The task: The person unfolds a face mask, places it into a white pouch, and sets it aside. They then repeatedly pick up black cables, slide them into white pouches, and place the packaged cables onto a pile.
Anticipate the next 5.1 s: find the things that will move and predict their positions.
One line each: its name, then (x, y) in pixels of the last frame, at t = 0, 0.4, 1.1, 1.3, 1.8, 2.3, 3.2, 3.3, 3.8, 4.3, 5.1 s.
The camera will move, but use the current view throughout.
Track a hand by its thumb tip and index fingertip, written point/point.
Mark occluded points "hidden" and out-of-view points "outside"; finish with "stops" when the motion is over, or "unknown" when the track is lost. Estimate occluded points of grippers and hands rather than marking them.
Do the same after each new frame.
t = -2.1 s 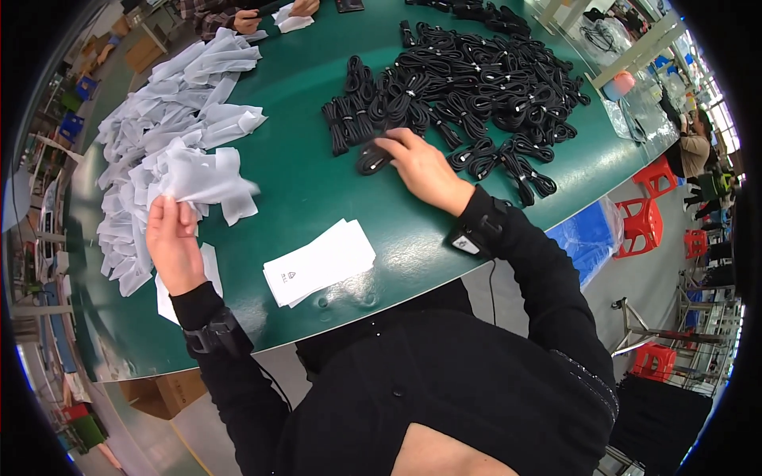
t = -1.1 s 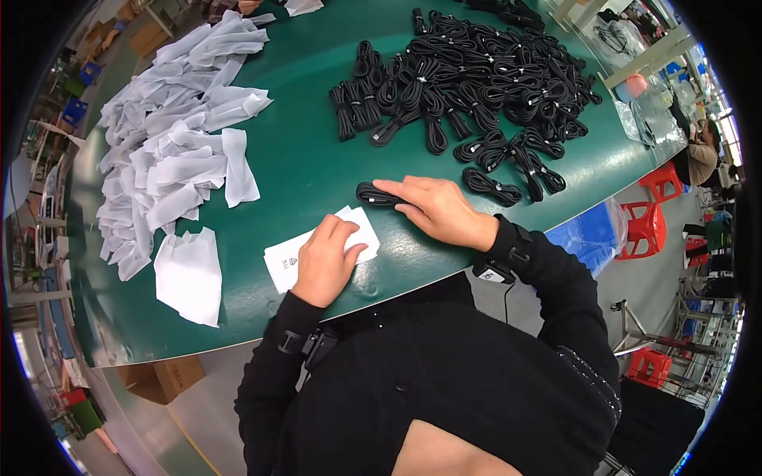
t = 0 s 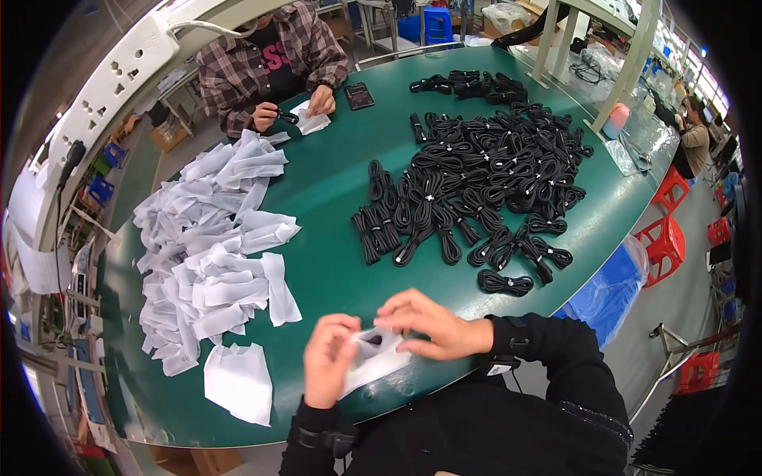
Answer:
white pouch: (371, 357) (271, 289) (301, 286) (301, 286) (301, 286) (301, 286) (301, 286) (301, 286) (282, 265) hidden hidden
coiled black cable: (388, 227) (389, 223) (423, 250) (417, 275) (415, 348) (393, 340) hidden hidden hidden hidden hidden
white pouch: hidden (359, 360) (359, 360) (355, 357) (353, 355) (360, 359) (283, 311) (271, 300) (251, 267) hidden hidden
coiled black cable: (364, 239) (364, 239) (364, 239) (364, 239) (364, 239) (364, 239) (364, 239) (361, 243) (384, 250) (386, 252) (411, 327)
left hand: (351, 340)/(346, 337) (265, 315)/(252, 303) (396, 358)/(390, 353) (388, 351)/(383, 348) (386, 355)/(382, 351) (367, 347)/(359, 343) (237, 286)/(246, 275) (224, 286)/(229, 274) (297, 296)/(299, 272) (269, 286)/(264, 260) (395, 350)/(391, 343)
right hand: (398, 345)/(379, 325) (391, 260)/(379, 237) (430, 258)/(430, 238) (432, 282)/(423, 259) (434, 349)/(415, 337) (402, 341)/(385, 335) (375, 279)/(369, 261) (378, 279)/(372, 262) (408, 275)/(405, 267) (408, 268)/(398, 253) (431, 330)/(416, 314)

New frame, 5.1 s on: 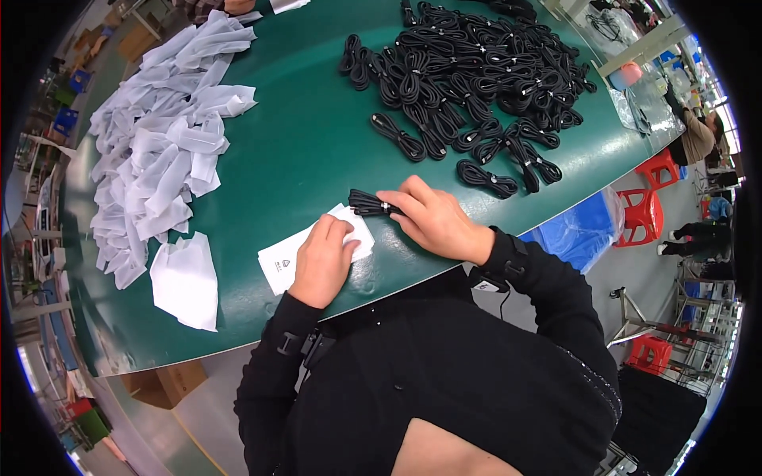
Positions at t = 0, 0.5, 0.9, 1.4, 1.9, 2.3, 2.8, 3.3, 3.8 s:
coiled black cable: (375, 205) (372, 238) (384, 242) (371, 219) (371, 224) (358, 238) (319, 229) hidden hidden
white pouch: (305, 252) (304, 242) (305, 250) (314, 246) (290, 247) (302, 235) (313, 228) (196, 166) (196, 166)
coiled black cable: (396, 136) (396, 136) (396, 136) (396, 136) (396, 136) (396, 136) (396, 136) (375, 148) (378, 217)
white pouch: hidden hidden hidden hidden hidden hidden hidden (329, 241) (308, 248)
left hand: (354, 238)/(350, 229) (337, 239)/(332, 237) (343, 247)/(341, 243) (320, 246)/(321, 242) (319, 237)/(318, 236) (334, 244)/(333, 241) (301, 217)/(294, 215) (315, 230)/(313, 212) (343, 236)/(338, 233)
right hand: (398, 217)/(382, 194) (394, 237)/(377, 222) (382, 230)/(373, 228) (377, 226)/(372, 226) (377, 232)/(380, 223) (368, 248)/(374, 241) (353, 232)/(342, 198) (394, 164)/(383, 144) (395, 228)/(379, 204)

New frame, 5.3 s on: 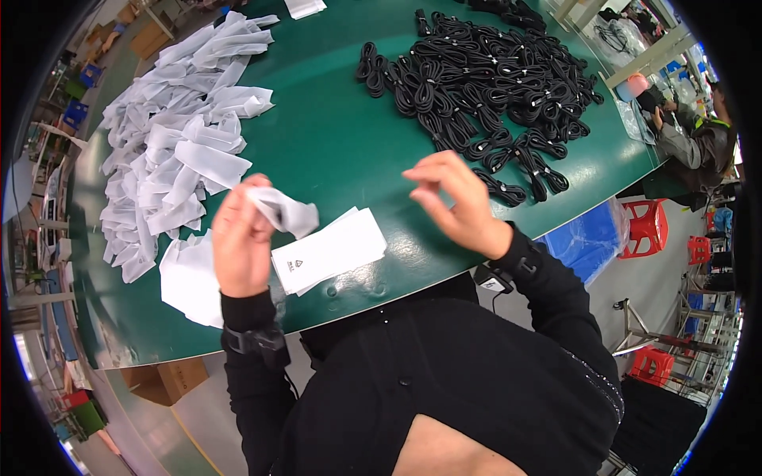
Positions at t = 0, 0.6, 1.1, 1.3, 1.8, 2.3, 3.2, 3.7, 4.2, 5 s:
white pouch: (283, 211) (200, 179) (200, 179) (200, 179) (200, 179) (200, 179) (200, 179) (200, 179) (200, 179) hidden
coiled black cable: (500, 188) (433, 196) (391, 224) (384, 240) (393, 243) (366, 213) hidden hidden hidden hidden
white pouch: (329, 251) (329, 251) (321, 251) (315, 229) (316, 233) (357, 237) (251, 153) stops
coiled black cable: (439, 136) (439, 136) (439, 136) (439, 136) (439, 136) (439, 136) (396, 174) (382, 233) (391, 241) hidden
white pouch: hidden hidden hidden hidden hidden hidden (321, 251) (318, 252) (353, 257) (232, 162)
left hand: (247, 203)/(257, 202) (353, 239)/(352, 225) (351, 239)/(347, 235) (355, 240)/(350, 238) (365, 258)/(364, 254) (339, 222)/(335, 220) (360, 240)/(358, 234) (349, 238)/(344, 237) (356, 245)/(355, 243) (193, 163)/(203, 150)
right hand: (417, 196)/(409, 176) (443, 212)/(436, 186) (405, 237)/(391, 213) (402, 245)/(383, 227) (388, 248)/(377, 234) (380, 226)/(375, 189) (409, 193)/(400, 160) (405, 234)/(384, 214) (393, 250)/(376, 235) (453, 143)/(449, 126)

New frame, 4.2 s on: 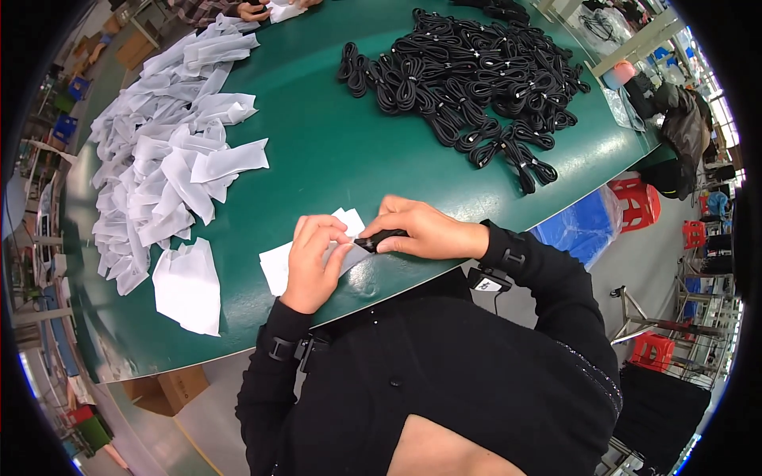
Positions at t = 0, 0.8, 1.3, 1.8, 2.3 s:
white pouch: (343, 258) (219, 168) (205, 181) stops
coiled black cable: (443, 129) (445, 124) (390, 185) (377, 225) (375, 250)
white pouch: hidden (320, 250) (320, 250) (311, 252) (303, 252)
left hand: (345, 246)/(344, 243) (180, 171)/(189, 157) (332, 238)/(328, 224) (341, 241)/(336, 240) (334, 239)/(328, 237)
right hand: (383, 249)/(365, 234) (440, 139)/(435, 122) (408, 192)/(395, 174) (396, 238)/(378, 217) (402, 251)/(371, 247)

